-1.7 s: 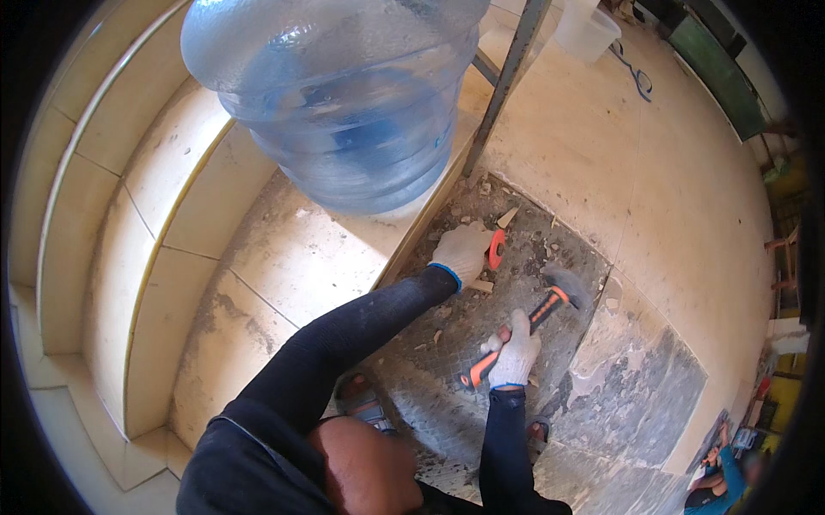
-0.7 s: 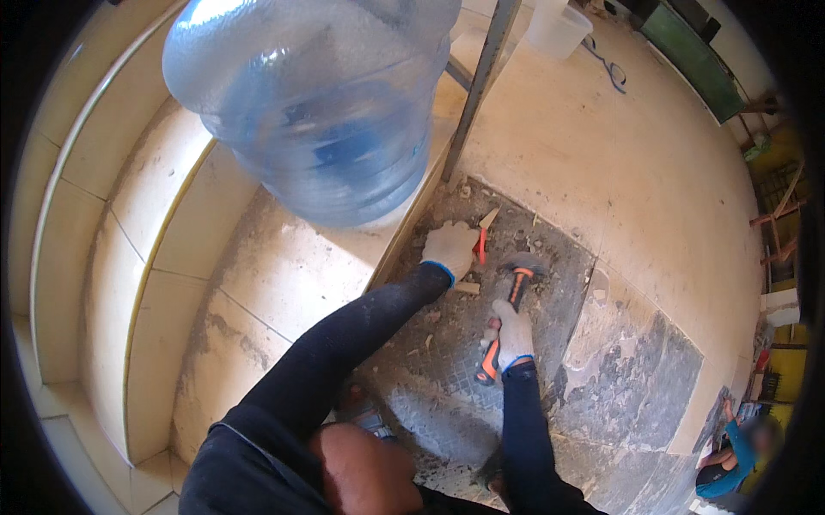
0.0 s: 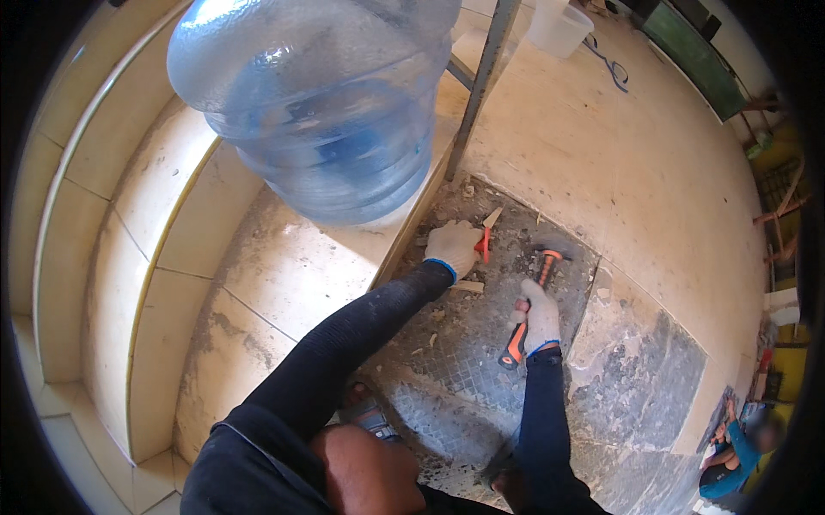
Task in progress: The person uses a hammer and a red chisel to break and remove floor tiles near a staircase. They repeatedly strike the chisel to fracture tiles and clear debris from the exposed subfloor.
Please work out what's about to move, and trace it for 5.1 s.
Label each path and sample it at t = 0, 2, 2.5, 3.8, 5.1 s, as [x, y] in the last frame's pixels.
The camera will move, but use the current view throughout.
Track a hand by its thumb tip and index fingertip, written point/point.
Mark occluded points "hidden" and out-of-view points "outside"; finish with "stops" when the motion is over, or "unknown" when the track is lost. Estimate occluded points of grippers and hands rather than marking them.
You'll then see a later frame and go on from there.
hammer with orange and black handle: [536, 295] [503, 314] [489, 300] [543, 297] [564, 288]
chisel with red hand guard: [483, 245] [470, 274] [461, 242] [483, 279] [456, 242]
left hand: [476, 253]/[472, 245] [473, 275]/[467, 264] [469, 243]/[462, 231] [484, 281]/[482, 269] [466, 243]/[457, 236]
right hand: [520, 282]/[521, 291] [490, 311]/[490, 319] [467, 310]/[471, 322] [519, 302]/[518, 308] [527, 298]/[529, 302]

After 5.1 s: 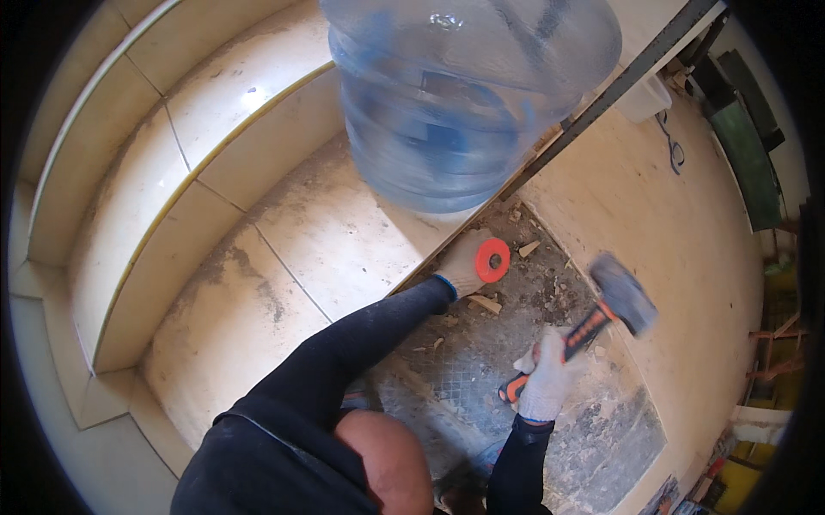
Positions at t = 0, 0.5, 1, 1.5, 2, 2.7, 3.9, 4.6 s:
hammer with orange and black handle: [580, 335] [546, 341] [636, 386] [594, 342] [511, 334] [585, 331] [599, 308] [627, 300]
chisel with red hand guard: [491, 259] [506, 295] [502, 263] [503, 263] [501, 277] [522, 240] [520, 233] [529, 237]
left hand: [500, 263]/[494, 254] [507, 297]/[508, 285] [504, 266]/[502, 257] [506, 262]/[505, 257] [503, 280]/[505, 271] [527, 243]/[524, 236] [527, 239]/[525, 225] [533, 234]/[530, 228]
right hand: [546, 333]/[545, 337] [528, 338]/[527, 348] [624, 346]/[609, 350] [576, 333]/[566, 341] [494, 331]/[495, 343] [577, 305]/[568, 314] [576, 300]/[569, 307] [611, 285]/[598, 307]

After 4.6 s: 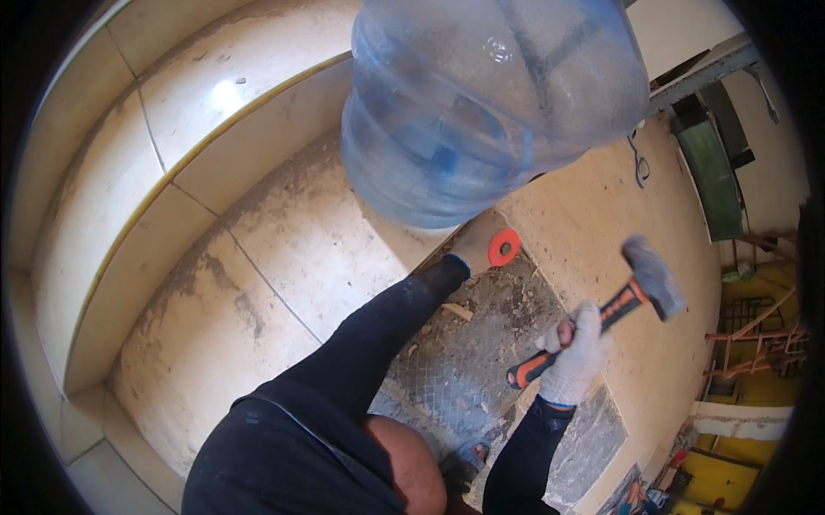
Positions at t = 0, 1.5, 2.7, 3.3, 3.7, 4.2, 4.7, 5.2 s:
hammer with orange and black handle: [603, 317] [605, 324] [542, 330] [643, 342] [525, 299] [526, 286] [534, 338] [469, 365]
chisel with red hand guard: [503, 247] [504, 243] [507, 250] [510, 231] [508, 229] [509, 237] [512, 264] [505, 302]
left hand: [506, 245]/[504, 239] [509, 243]/[508, 235] [511, 246]/[509, 239] [516, 235]/[511, 220] [514, 229]/[509, 214] [514, 242]/[512, 228] [513, 263]/[514, 258] [511, 304]/[508, 299]
right hand: [589, 303]/[575, 322] [586, 317]/[575, 323] [528, 322]/[525, 329] [642, 331]/[622, 338] [513, 292]/[513, 306] [504, 287]/[504, 301] [519, 332]/[516, 343] [461, 357]/[462, 367]

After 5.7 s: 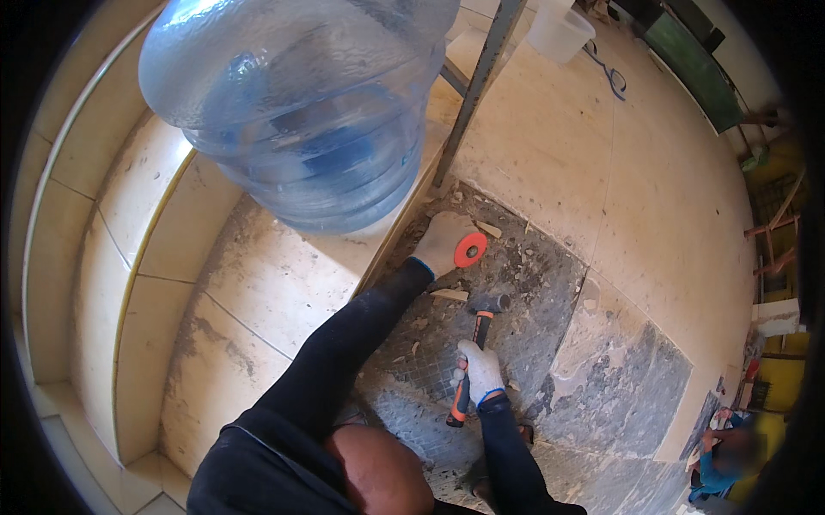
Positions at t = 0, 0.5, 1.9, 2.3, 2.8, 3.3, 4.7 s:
hammer with orange and black handle: [474, 348] [471, 347] [507, 313] [485, 296] [491, 310] [482, 299] [516, 330]
chisel with red hand guard: [469, 248] [472, 264] [478, 231] [480, 234] [480, 238] [482, 236] [478, 244]
left hand: [472, 250]/[474, 242] [463, 260]/[472, 257] [477, 225]/[478, 222] [480, 234]/[480, 227] [481, 232]/[479, 230] [485, 236]/[481, 231] [477, 235]/[478, 237]
right hand: [460, 344]/[464, 351] [458, 344]/[459, 351] [499, 287]/[493, 294] [478, 281]/[475, 292] [485, 289]/[478, 299] [487, 280]/[485, 292] [523, 307]/[514, 322]

